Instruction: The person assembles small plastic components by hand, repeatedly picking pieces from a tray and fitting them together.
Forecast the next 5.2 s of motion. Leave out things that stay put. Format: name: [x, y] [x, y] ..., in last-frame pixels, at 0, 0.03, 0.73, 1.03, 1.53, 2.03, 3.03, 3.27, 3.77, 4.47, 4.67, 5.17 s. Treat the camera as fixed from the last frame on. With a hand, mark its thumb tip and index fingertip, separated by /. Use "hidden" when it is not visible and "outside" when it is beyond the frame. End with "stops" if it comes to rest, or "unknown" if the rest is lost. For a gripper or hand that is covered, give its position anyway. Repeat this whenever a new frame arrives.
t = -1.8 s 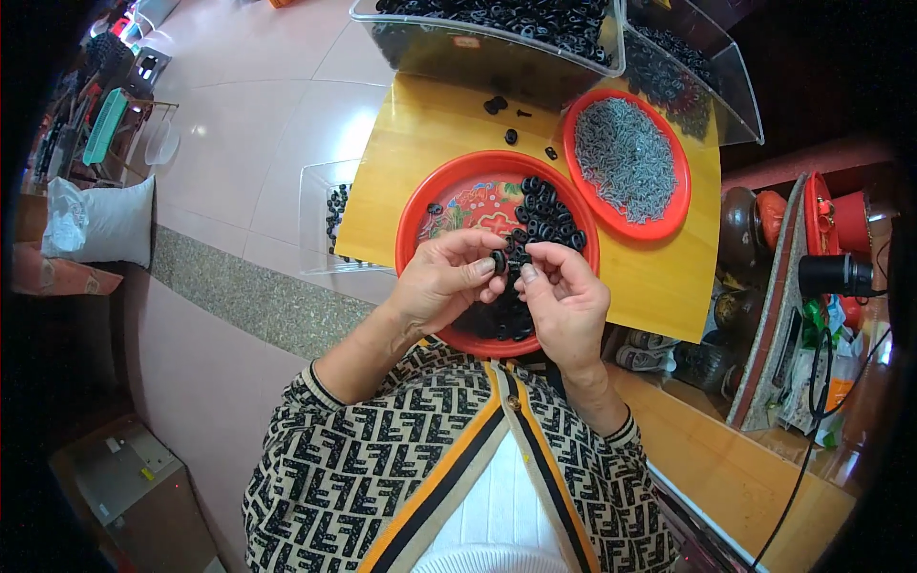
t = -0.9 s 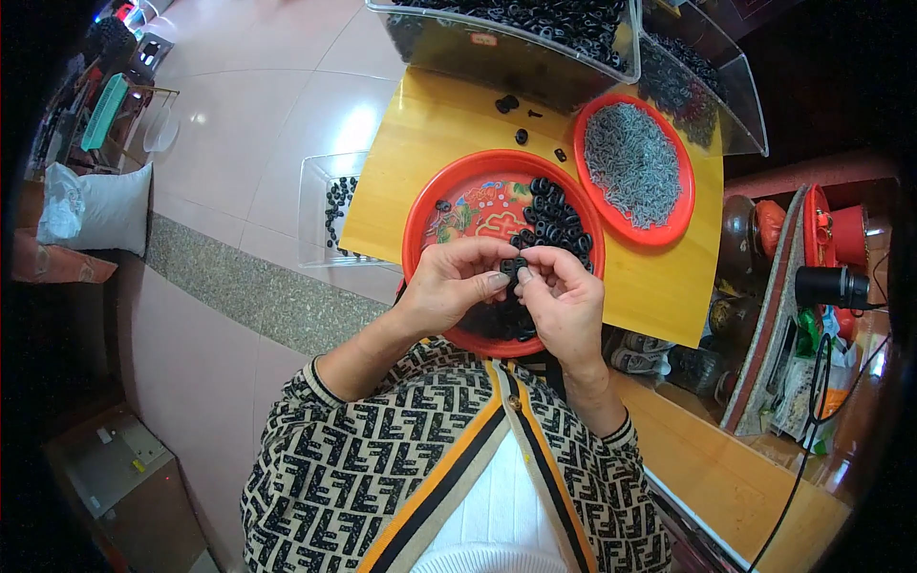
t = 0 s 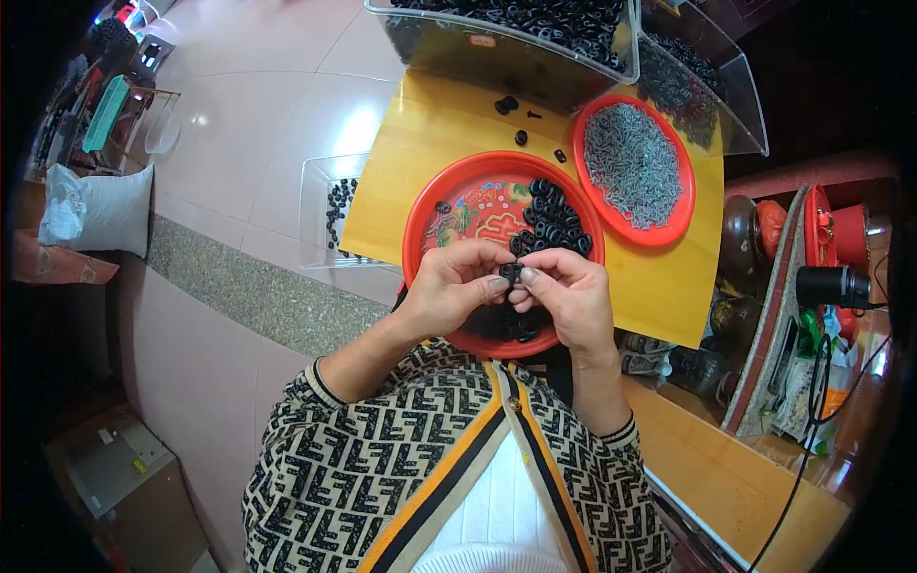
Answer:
black plastic plunger: hidden hidden hidden hidden hidden hidden hidden [566, 238] [541, 262] [532, 259] [531, 258] [516, 252]
left hand: [504, 280]/[512, 262] [504, 281]/[513, 263] [508, 297]/[516, 281] [503, 290]/[512, 274] [465, 257]/[472, 228] [457, 240]/[459, 222] [452, 227]/[460, 218] [450, 239]/[459, 233] [467, 255]/[473, 241] [467, 237]/[480, 232] [472, 237]/[480, 231] [491, 252]/[500, 232]
right hand: [525, 274]/[521, 261] [526, 274]/[521, 263] [522, 287]/[518, 281] [513, 278]/[510, 274] [603, 192]/[595, 195] [588, 198]/[587, 193] [570, 204]/[570, 201] [574, 242]/[572, 239] [543, 267]/[539, 258] [540, 256]/[529, 249] [538, 256]/[528, 249] [520, 261]/[516, 246]

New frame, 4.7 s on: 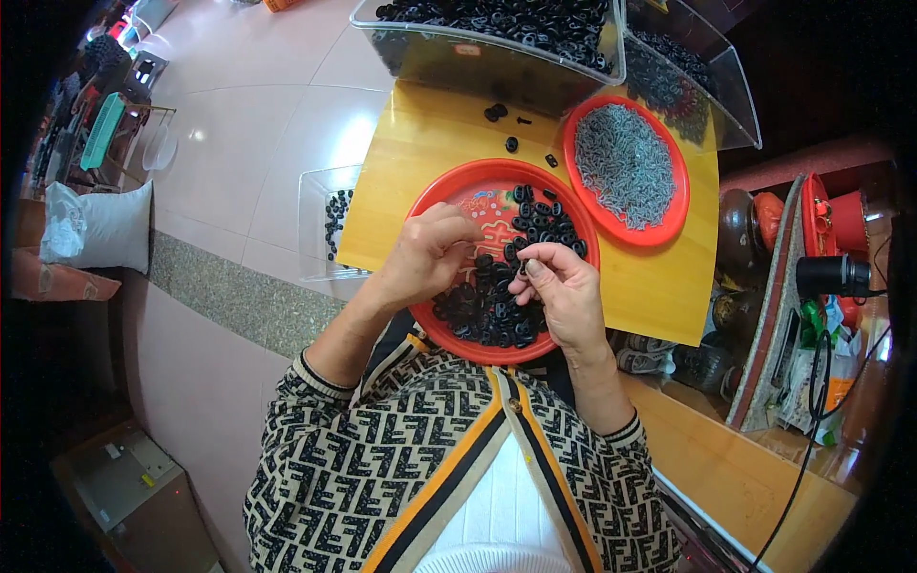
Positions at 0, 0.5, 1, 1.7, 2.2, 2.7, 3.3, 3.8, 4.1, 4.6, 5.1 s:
black plastic plunger: [524, 264] [508, 259] [502, 269] [520, 275] [555, 282] [554, 278] [517, 271] [512, 273] [511, 275] [508, 276] hidden
small metal spring: hidden [492, 258] [496, 268] [512, 276] [547, 284] [546, 279] [507, 273] hidden hidden hidden hidden
black plastic cord-lock shell: hidden hidden hidden hidden hidden [509, 245] [492, 271] [497, 277] [499, 279] [500, 280] [508, 290]
left hand: [465, 245]/[473, 239] [483, 260]/[491, 240] [487, 275]/[493, 255] [491, 269]/[501, 239] [500, 239]/[507, 223] [501, 253]/[505, 241] [487, 278]/[492, 251] [494, 288]/[497, 262] [497, 292]/[499, 264] [496, 292]/[501, 267] [501, 296]/[513, 280]
right hand: [530, 261]/[521, 254] [512, 267]/[508, 252] [508, 281]/[509, 268] [529, 282]/[526, 271] [560, 288]/[557, 279] [557, 284]/[554, 268] [522, 277]/[521, 259] [518, 280]/[517, 265] [512, 281]/[510, 269] [514, 281]/[510, 270] [521, 289]/[518, 282]

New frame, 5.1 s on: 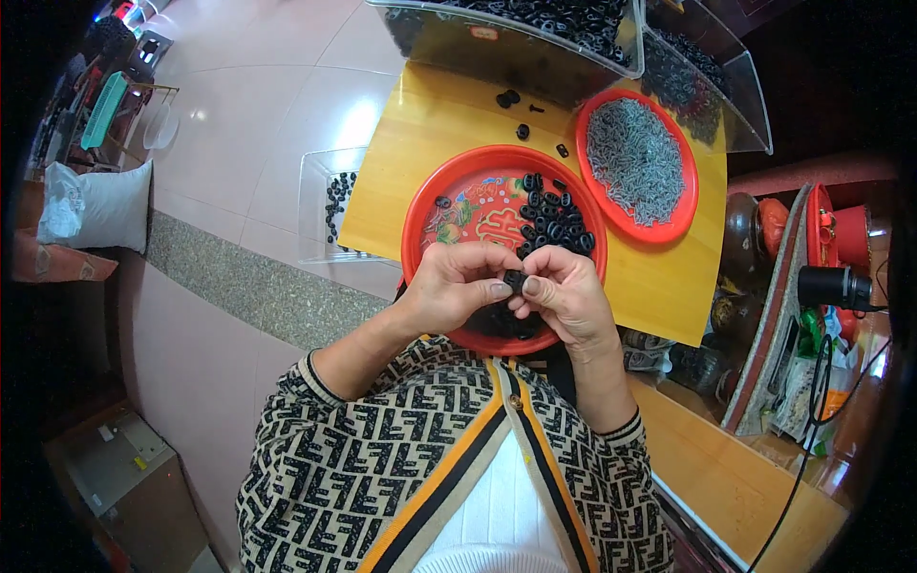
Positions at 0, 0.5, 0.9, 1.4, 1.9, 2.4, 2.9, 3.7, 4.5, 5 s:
left hand: [507, 287]/[520, 271] [505, 285]/[518, 263] [505, 290]/[519, 271] [458, 252]/[460, 212] [435, 250]/[435, 224] [438, 246]/[442, 224] [448, 241]/[452, 222] [457, 238]/[467, 224] [473, 208]/[481, 196] [484, 228]/[490, 217]
right hand: [528, 280]/[524, 273] [529, 283]/[515, 273] [519, 279]/[508, 272] [611, 190]/[606, 192] [557, 267]/[554, 257] [501, 323]/[504, 320] [500, 261]/[503, 258] [573, 217]/[577, 219] [568, 190]/[564, 191] [573, 196]/[572, 188]

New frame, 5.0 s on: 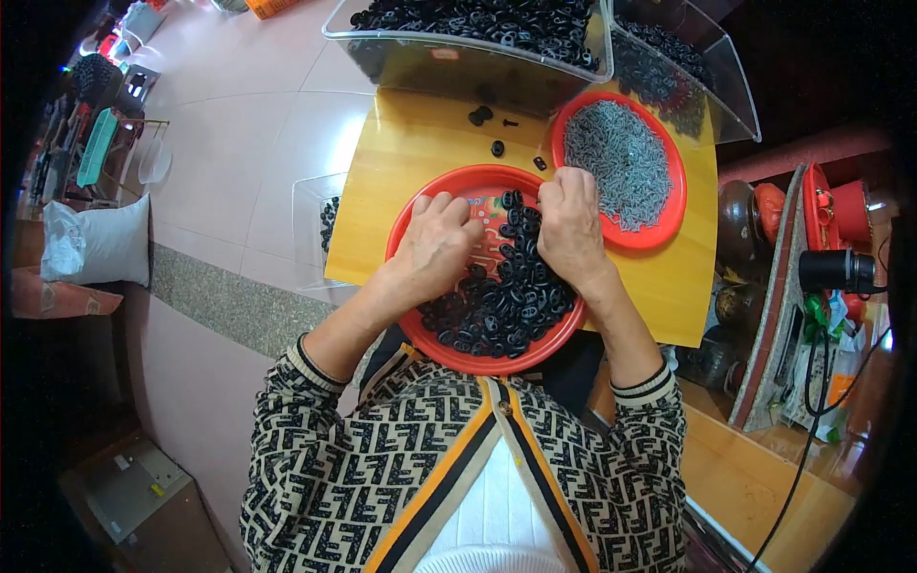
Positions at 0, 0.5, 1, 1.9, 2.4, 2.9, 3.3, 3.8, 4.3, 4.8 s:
black plastic plunger: hidden [537, 253] [504, 279] [486, 294] [539, 276] [528, 284] [513, 278] [498, 285] [505, 280] [499, 289]
small metal spring: hidden hidden [472, 280] [481, 296] [531, 278] [520, 285] [501, 280] [490, 288] [495, 285] hidden
left hand: [466, 247]/[470, 235] [462, 244]/[460, 239] [465, 285]/[470, 259] [476, 301]/[482, 281] [460, 262]/[473, 247] [472, 270]/[476, 259] [482, 288]/[487, 278] [482, 299]/[491, 275] [471, 299]/[476, 273] [475, 303]/[480, 275]
right hand: [552, 206]/[549, 198] [542, 252]/[536, 246] [505, 285]/[505, 270] [495, 306]/[493, 292] [541, 283]/[543, 268] [533, 291]/[531, 276] [519, 285]/[516, 271] [506, 290]/[502, 274] [512, 287]/[509, 274] [500, 295]/[502, 282]

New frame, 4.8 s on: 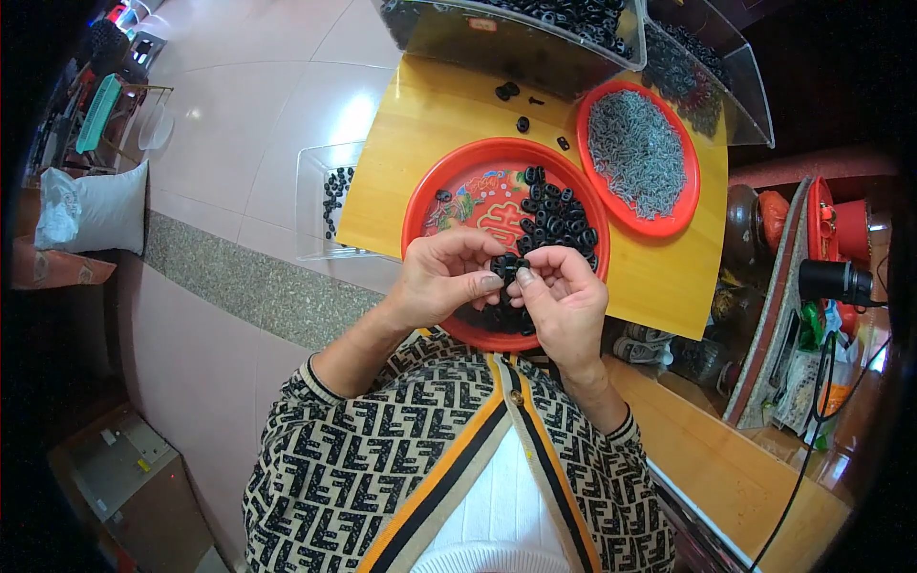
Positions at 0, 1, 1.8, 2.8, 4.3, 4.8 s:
left hand: [497, 278]/[503, 249] [501, 285]/[508, 264] [504, 283]/[511, 270] [460, 258]/[465, 234] [450, 214]/[456, 203] [452, 214]/[461, 199]
right hand: [523, 271]/[525, 258] [524, 277]/[518, 265] [510, 272]/[509, 270] [550, 197]/[555, 185] [540, 289]/[533, 277] [529, 296]/[529, 287]

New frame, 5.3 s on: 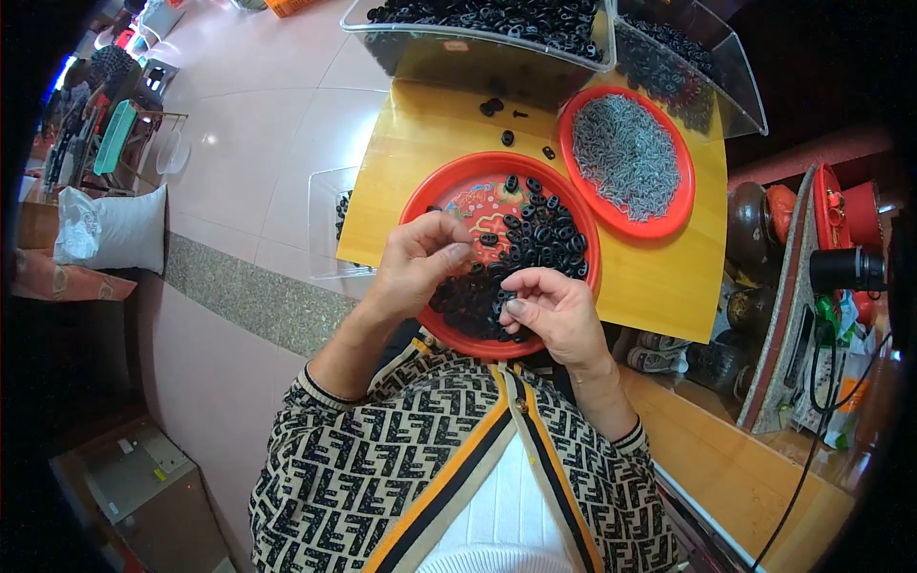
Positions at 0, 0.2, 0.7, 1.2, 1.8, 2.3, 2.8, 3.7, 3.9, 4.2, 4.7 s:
black plastic plunger: [507, 298] [508, 288] [498, 282] [499, 287] [513, 284] [543, 279] [537, 275] [530, 276] [520, 273] [506, 278] [513, 270]
small metal spring: [471, 248] [481, 265] [489, 280] [491, 286] [508, 288] [534, 281] [528, 278] [522, 278] [511, 274] [497, 281] [503, 272]
black plastic cord-lock shell: [489, 239] [489, 239] [489, 239] [489, 239] [489, 239] [489, 239] [493, 246] [501, 259] [503, 277] [491, 267] [480, 265]
left hand: [468, 250]/[466, 242] [473, 266]/[477, 254] [476, 286]/[485, 265] [481, 289]/[487, 260] [500, 291]/[506, 272] [471, 243]/[485, 228] [480, 243]/[490, 233] [492, 265]/[496, 250] [495, 277]/[501, 267] [492, 271]/[494, 258] [472, 270]/[479, 244]
right hand: [513, 299]/[505, 287] [513, 292]/[504, 283] [509, 288]/[500, 268] [502, 294]/[511, 277] [519, 289]/[519, 283] [544, 282]/[544, 272] [539, 280]/[537, 271] [536, 279]/[534, 269] [528, 278]/[524, 267] [510, 283]/[506, 271] [518, 275]/[516, 265]

